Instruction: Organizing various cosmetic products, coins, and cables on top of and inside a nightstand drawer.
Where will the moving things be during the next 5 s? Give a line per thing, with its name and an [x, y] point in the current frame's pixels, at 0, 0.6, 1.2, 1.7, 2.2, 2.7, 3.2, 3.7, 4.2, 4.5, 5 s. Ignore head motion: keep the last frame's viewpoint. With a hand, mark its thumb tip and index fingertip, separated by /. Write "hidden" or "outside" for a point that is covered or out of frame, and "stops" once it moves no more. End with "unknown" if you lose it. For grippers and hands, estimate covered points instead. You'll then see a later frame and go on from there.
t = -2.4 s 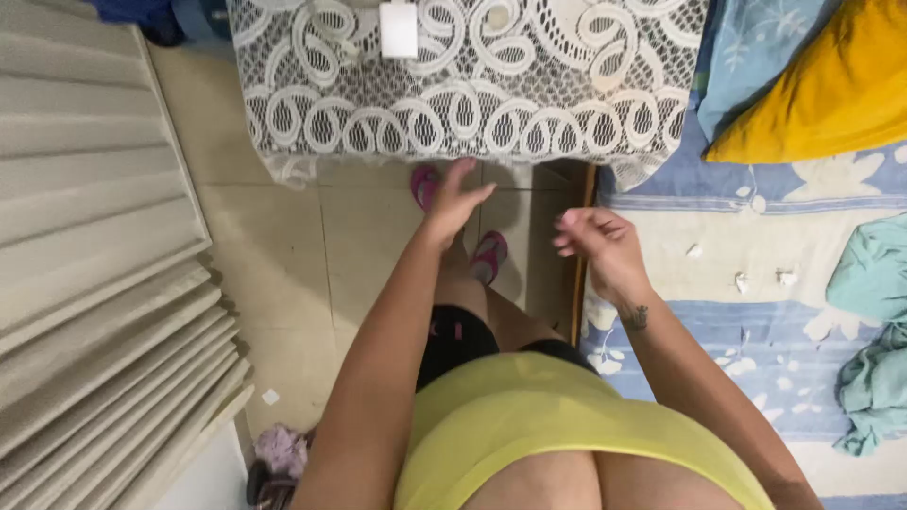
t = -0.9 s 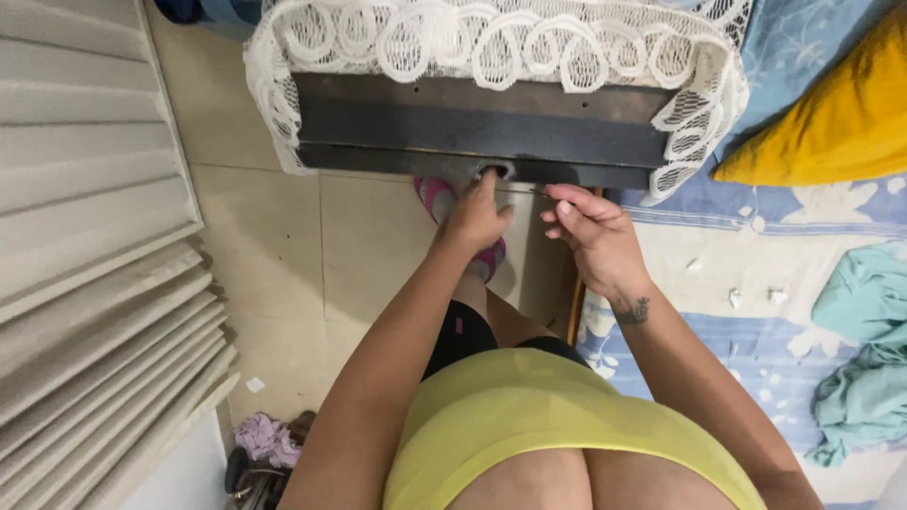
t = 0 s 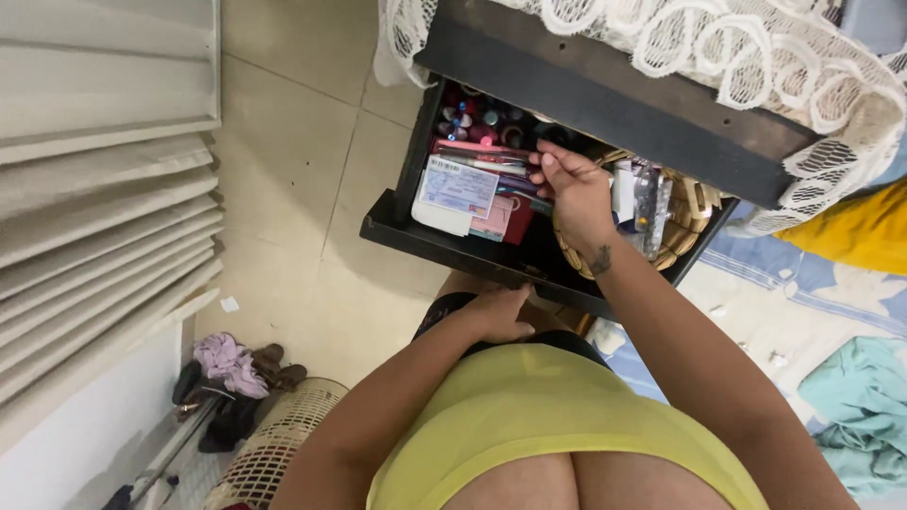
white lace tablecloth: [694, 50] [694, 50] [694, 50] [694, 50] [694, 50] [694, 50] [694, 50] [694, 50] [694, 50] [668, 56] [662, 117]
black nightstand drawer: [546, 213] [540, 223] [543, 225] [542, 226] [539, 224] [530, 230] [538, 222] [561, 190] [557, 169] [559, 177] hidden
left hand: [532, 332]/[526, 283] [521, 354]/[521, 306] [528, 358]/[527, 314] [527, 357]/[524, 318] [487, 344]/[487, 320] [469, 325]/[461, 328] [476, 298]/[464, 308] [505, 211]/[495, 182] [493, 149]/[493, 98] [421, 109]/[400, 78] [261, 110]/[255, 79]
right hand: [546, 156]/[537, 145] [514, 155]/[509, 144] [485, 133]/[477, 117] [482, 138]/[480, 121] [467, 167]/[479, 135] [433, 183]/[456, 117] [514, 283]/[532, 214] [576, 231]/[612, 177] [639, 216]/[654, 194] [757, 241]/[760, 238] [881, 314]/[882, 308]

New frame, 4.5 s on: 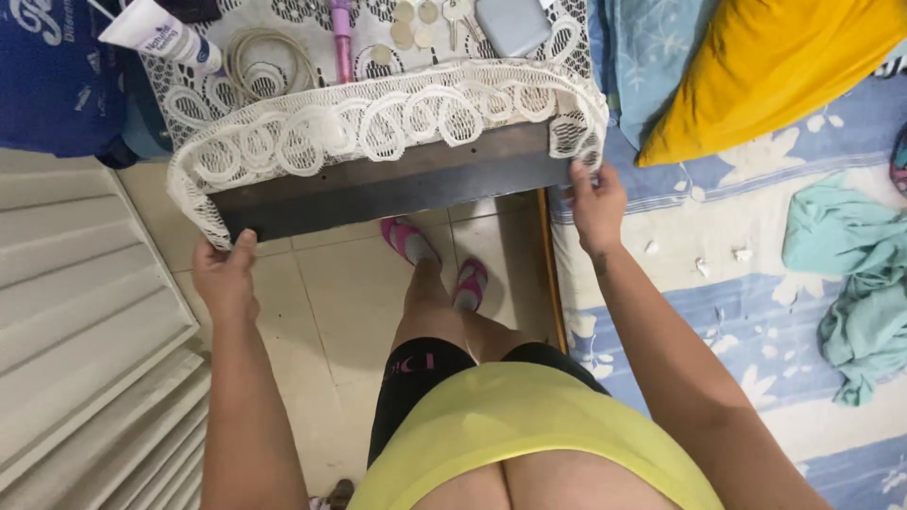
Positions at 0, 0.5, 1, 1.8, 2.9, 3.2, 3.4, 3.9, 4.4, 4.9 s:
white lace tablecloth: [383, 92] [418, 130] [391, 93] [399, 29] stops
white cream tube: [160, 35] [160, 35] [160, 35] [224, 39] outside outside outside outside outside outside
left hand: [249, 232]/[225, 218] [133, 305]/[114, 287] [298, 237]/[273, 221] [248, 54]/[221, 28] [319, 9]/[316, 12] [309, 60]/[299, 74] [300, 68]/[291, 78] [299, 66]/[297, 68] [290, 2]/[286, 1] [281, 40]/[280, 43]
right hand: [573, 167]/[581, 161] [712, 162]/[709, 157] [514, 190]/[505, 172] [430, 117]/[412, 70] outside outside outside outside outside outside

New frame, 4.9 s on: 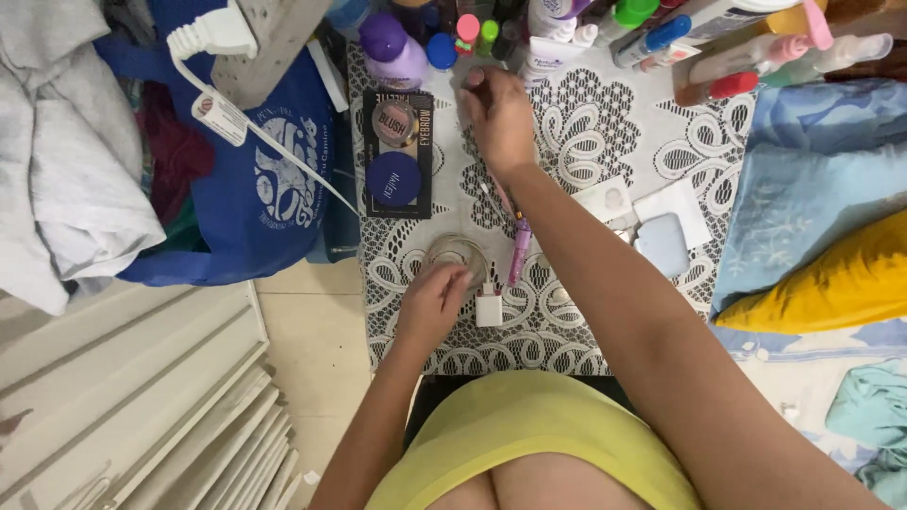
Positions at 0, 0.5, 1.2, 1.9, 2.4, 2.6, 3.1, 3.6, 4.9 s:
dark brown makeup pencil: [511, 189] [511, 189] [519, 181] [508, 186] [502, 133] [547, 150] [520, 194] [538, 216] [745, 159]
thin pink makeup tool: [503, 197] [503, 197] [503, 197] [493, 183] [517, 191] [527, 194] [519, 184] [514, 199] [552, 205]
left hand: [467, 278]/[462, 269] [437, 287]/[434, 279] [432, 271]/[425, 264] [386, 232]/[401, 254] [390, 221]/[402, 246] [394, 224]/[405, 250] [396, 238]/[406, 263] [393, 250]/[405, 264] [513, 309]/[509, 283]
right hand: [464, 95]/[475, 77] [517, 140]/[521, 123] [520, 197]/[525, 178] [498, 200]/[514, 200] [494, 148]/[499, 134] [532, 161]/[528, 152] [506, 212]/[523, 206] [522, 230]/[533, 227] [700, 154]/[697, 136]

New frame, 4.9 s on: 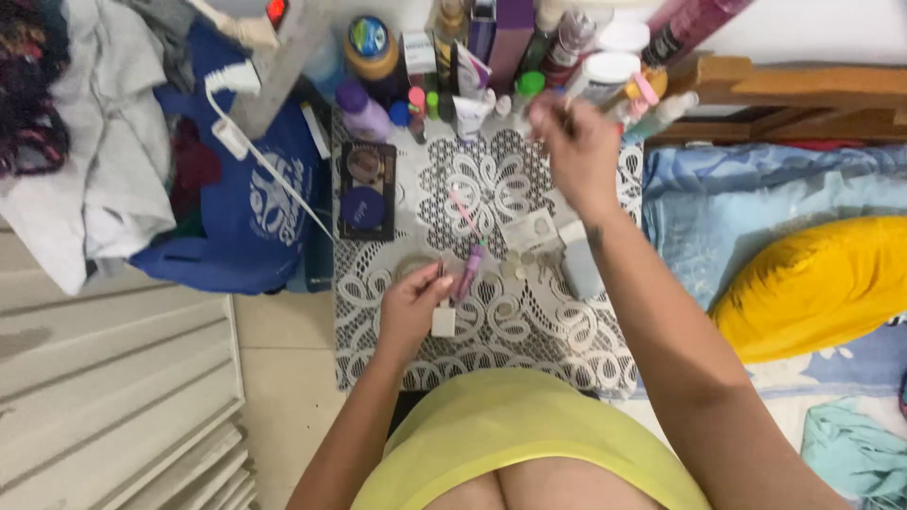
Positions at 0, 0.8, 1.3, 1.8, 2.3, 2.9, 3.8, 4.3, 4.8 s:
dark brown makeup pencil: [567, 116] [549, 9] [509, 119] [523, 45] outside outside outside outside outside
left hand: [445, 281]/[443, 265] [448, 251]/[447, 236] [468, 187]/[467, 170] [488, 154]/[471, 117] [468, 202]/[462, 181] [465, 222]/[460, 199] [462, 225]/[458, 205] [461, 230]/[456, 211] [460, 231]/[454, 212]
right hand: [536, 115]/[533, 106] [533, 17]/outside [493, 135]/[493, 127] [537, 2]/outside outside outside outside outside outside

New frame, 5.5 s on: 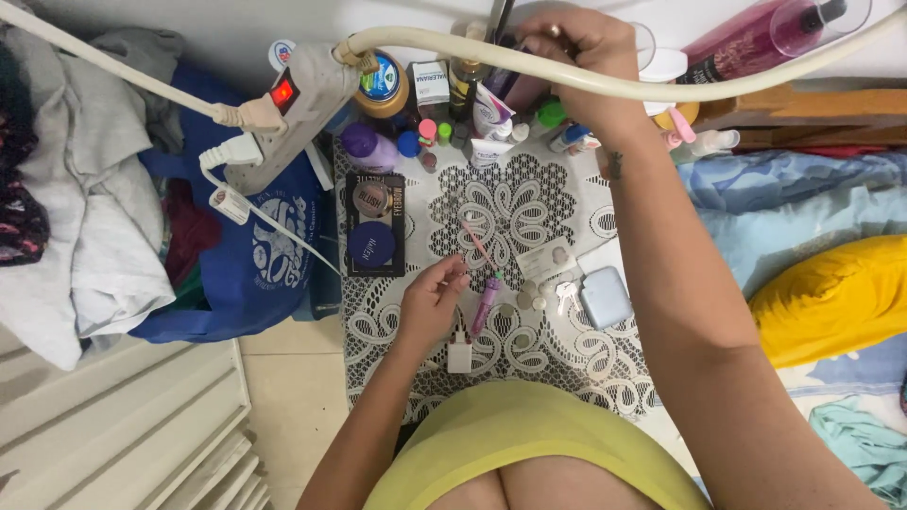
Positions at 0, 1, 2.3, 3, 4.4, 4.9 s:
dark brown makeup pencil: [556, 33] [518, 190] [511, 182] stops
left hand: [464, 279]/[460, 257] [454, 286]/[445, 268] [457, 243]/[459, 222] [443, 198]/[425, 186] [514, 278]/[509, 259] [502, 271]/[496, 253]
right hand: [531, 38]/[527, 30] [512, 204]/[523, 189] [454, 196]/[461, 198] [466, 199]/[471, 200] [545, 143]/[555, 140] [545, 143]/[555, 146]

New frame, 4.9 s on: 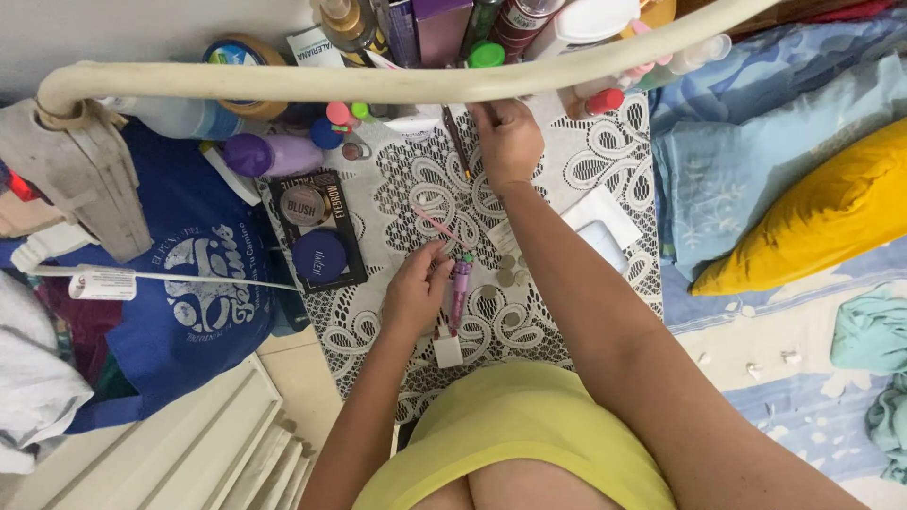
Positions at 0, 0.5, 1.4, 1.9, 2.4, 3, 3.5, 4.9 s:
thin pink makeup tool: [438, 225] [438, 225] [346, 216] [338, 235] [338, 235] [338, 235] hidden hidden
purple multicolor pen: [461, 286] [461, 286] [461, 286] [461, 286] [450, 290] [404, 259] [404, 222] [397, 206]
left hand: [449, 264]/[441, 243] [434, 258]/[425, 244] [354, 284]/[349, 270] [366, 282]/[358, 265] [397, 304]/[397, 293] [395, 281]/[386, 263] [359, 231]/[328, 209] [351, 188]/[327, 172]
right hand: [471, 103]/[485, 103] [479, 144]/[494, 130] [353, 242]/[362, 247] [367, 233]/[365, 229] [435, 290]/[457, 297] [375, 293]/[369, 260] [377, 254]/[368, 231] [375, 243]/[371, 219]

